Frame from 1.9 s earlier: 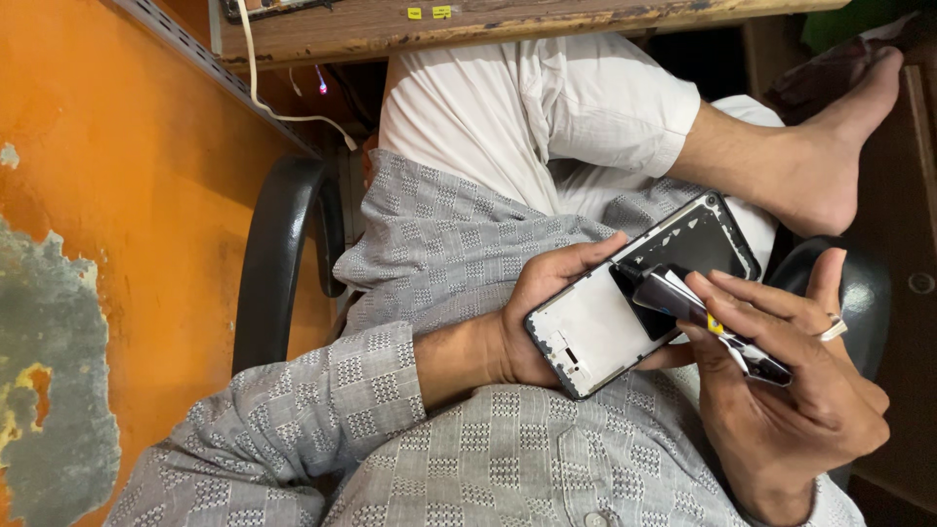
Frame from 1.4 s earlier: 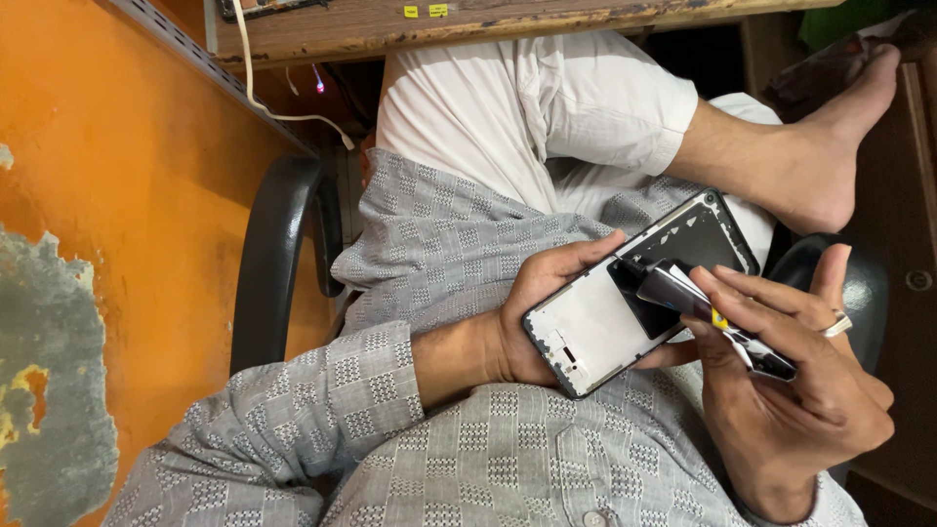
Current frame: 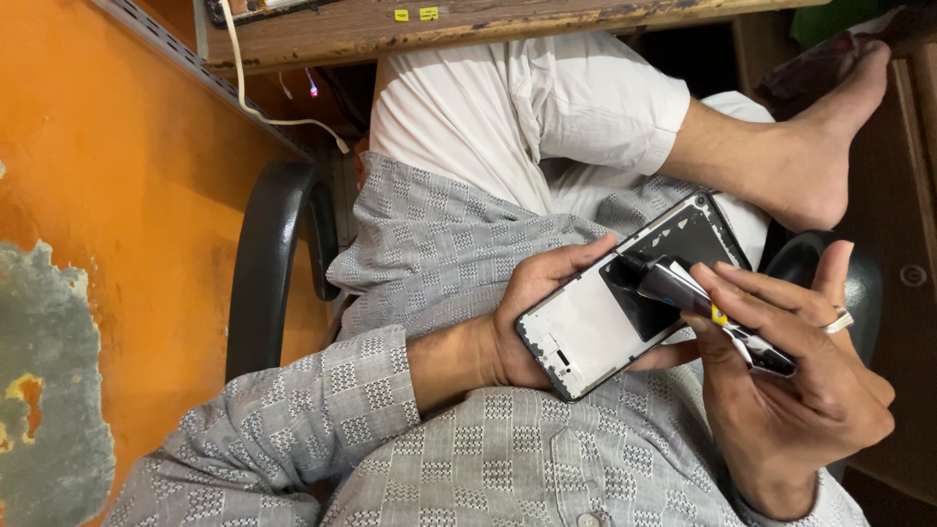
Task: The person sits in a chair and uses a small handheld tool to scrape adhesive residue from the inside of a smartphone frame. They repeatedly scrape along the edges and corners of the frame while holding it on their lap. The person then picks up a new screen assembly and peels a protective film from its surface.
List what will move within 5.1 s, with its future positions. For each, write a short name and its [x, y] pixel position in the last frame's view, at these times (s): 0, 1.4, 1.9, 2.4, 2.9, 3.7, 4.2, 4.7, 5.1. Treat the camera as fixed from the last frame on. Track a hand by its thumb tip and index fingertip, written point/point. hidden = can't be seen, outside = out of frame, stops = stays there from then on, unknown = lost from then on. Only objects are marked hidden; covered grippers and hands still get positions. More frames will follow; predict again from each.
black glue tube with yellow label: [713, 313] [731, 304] [735, 301] [742, 297] [748, 292] [757, 287] [762, 285] [769, 281] [775, 277]
left hand: [605, 236]/[660, 268] [608, 236]/[678, 263] [608, 232]/[679, 266] [610, 233]/[677, 264] [606, 232]/[679, 262] [611, 230]/[689, 263] stops
right hand: [699, 303]/[722, 292] [718, 291]/[739, 282] [721, 286]/[741, 280] [727, 284]/[749, 274] [732, 280]/[754, 269] [742, 279]/[764, 265] [746, 279]/[768, 266] [751, 271]/[775, 259] [757, 271]/[783, 260]

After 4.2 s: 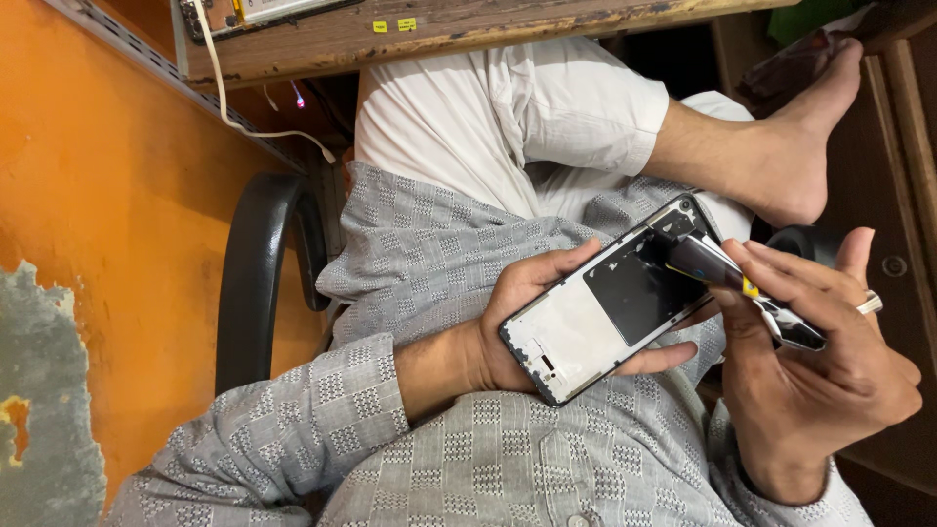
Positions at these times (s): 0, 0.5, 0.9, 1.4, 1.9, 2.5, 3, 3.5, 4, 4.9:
black glue tube with yellow label: [744, 288] [750, 284] [756, 280] [764, 276] [775, 269] [786, 263] [788, 263] [778, 267] [784, 260] [788, 260]
left hand: [595, 235]/[670, 264] [596, 235]/[672, 262] [598, 235]/[673, 262] [599, 230]/[684, 254] [604, 227]/[692, 250] stops
right hand: [728, 282]/[748, 269] [733, 274]/[755, 263] [739, 274]/[764, 263] [748, 266]/[770, 261] [757, 263]/[783, 258] [768, 255]/[796, 253] [770, 257]/[799, 254] [762, 263]/[788, 255] [767, 255]/[795, 252] [773, 256]/[798, 246]

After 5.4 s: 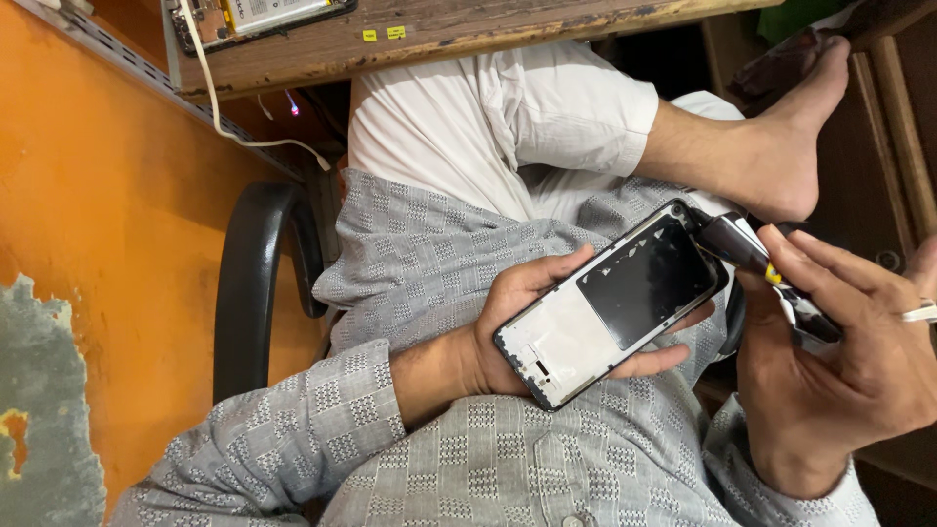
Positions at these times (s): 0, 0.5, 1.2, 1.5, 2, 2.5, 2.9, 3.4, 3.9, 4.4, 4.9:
black and silver smartphone frame: [609, 306] [597, 290] [724, 209] [740, 98] outside outside outside outside outside stops
black glue tube with yellow label: [767, 274] outside [785, 155] [861, 54] outside outside outside outside outside outside outside
left hand: [593, 235]/[683, 255] [573, 224]/[679, 233] [657, 90]/[803, 60] outside outside outside outside outside outside outside outside
right hand: [760, 291]/[781, 268] outside [796, 181]/[741, 150] [909, 44]/outside outside outside outside outside outside outside outside

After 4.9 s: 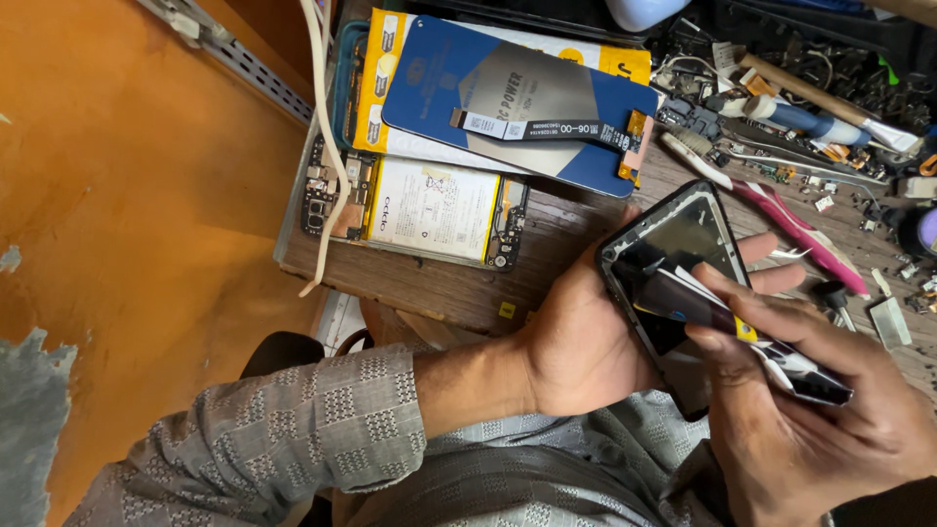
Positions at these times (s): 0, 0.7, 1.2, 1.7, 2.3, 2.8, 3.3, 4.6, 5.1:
black glue tube with yellow label: [738, 329] [729, 324] [731, 324] [733, 324] [731, 332] [739, 328] [743, 325] [820, 336] [749, 330]
left hand: [625, 202]/[767, 249] [620, 197]/[767, 246] [618, 196]/[768, 247] [618, 195]/[769, 245] [614, 197]/[768, 249] [619, 196]/[769, 248] [618, 193]/[766, 246] [617, 202]/[738, 247] [614, 196]/[767, 250]
right hand: [715, 317]/[750, 308] [714, 323]/[754, 304] [713, 322]/[754, 313] [709, 316]/[753, 313] [713, 328]/[757, 311] [715, 323]/[756, 322] [718, 320]/[760, 320] [791, 327]/[835, 328] [721, 322]/[763, 317]

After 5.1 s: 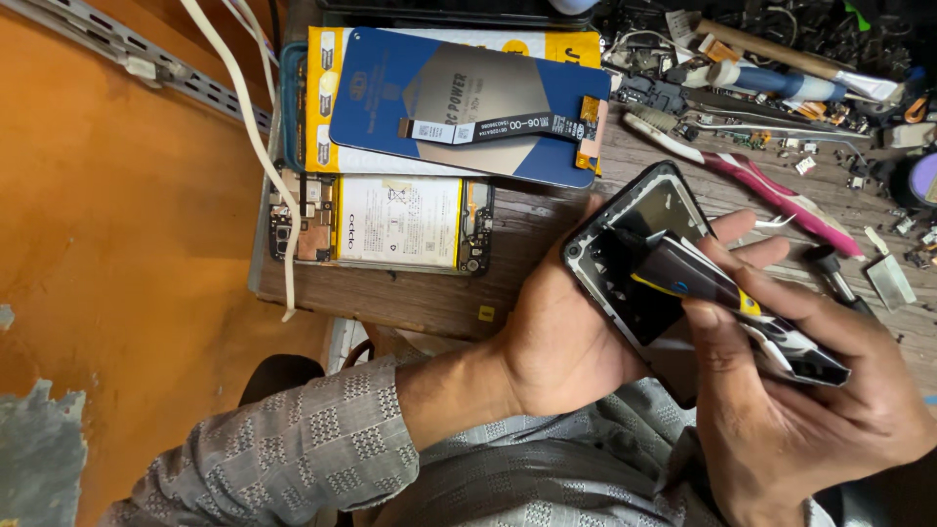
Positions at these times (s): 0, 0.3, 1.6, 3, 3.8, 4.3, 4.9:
black glue tube with yellow label: [739, 303] [743, 302] [778, 295] [814, 278] [835, 254] [845, 260] outside
left hand: [584, 181]/[753, 217] [580, 178]/[751, 218] [583, 180]/[750, 221] [582, 179]/[745, 214] [573, 174]/[740, 202] [576, 174]/[742, 205] [587, 173]/[751, 209]
right hand: [710, 298]/[752, 288] [702, 300]/[749, 293] [706, 297]/[752, 289] [720, 287]/[765, 275] [722, 271]/[771, 258] [720, 270]/[767, 256] outside/[920, 330]

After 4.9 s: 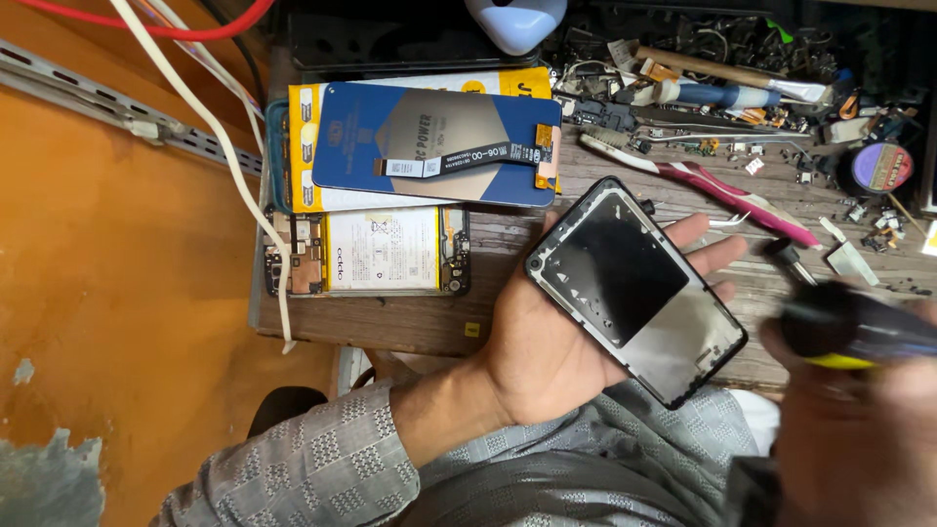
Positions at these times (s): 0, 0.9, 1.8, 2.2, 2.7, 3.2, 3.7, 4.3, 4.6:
black and silver smartphone frame: [637, 291] [626, 337] [572, 404] [524, 362] [507, 380] [501, 379] [553, 371] [587, 315] [584, 314]
black glue tube with yellow label: [864, 328] outside [880, 287] [929, 306] stops
blue replacement screen assembly: [436, 145] [436, 145] [436, 145] [436, 145] [436, 145] [429, 136] [759, 264] [859, 350] [802, 354]
left hand: [552, 198]/[709, 222] [551, 264]/[669, 294] [443, 330]/[576, 334] [387, 312]/[525, 301] [359, 324]/[512, 317] [355, 326]/[507, 312] [406, 314]/[551, 300] [472, 335]/[533, 284] [491, 399]/[488, 289]
right hand: [909, 361]/[884, 329] outside [901, 277]/[916, 279] [881, 288]/[932, 262] [495, 238]/[481, 106] [514, 214]/[509, 98] [775, 377]/[912, 286] [834, 453]/outside [802, 488]/outside

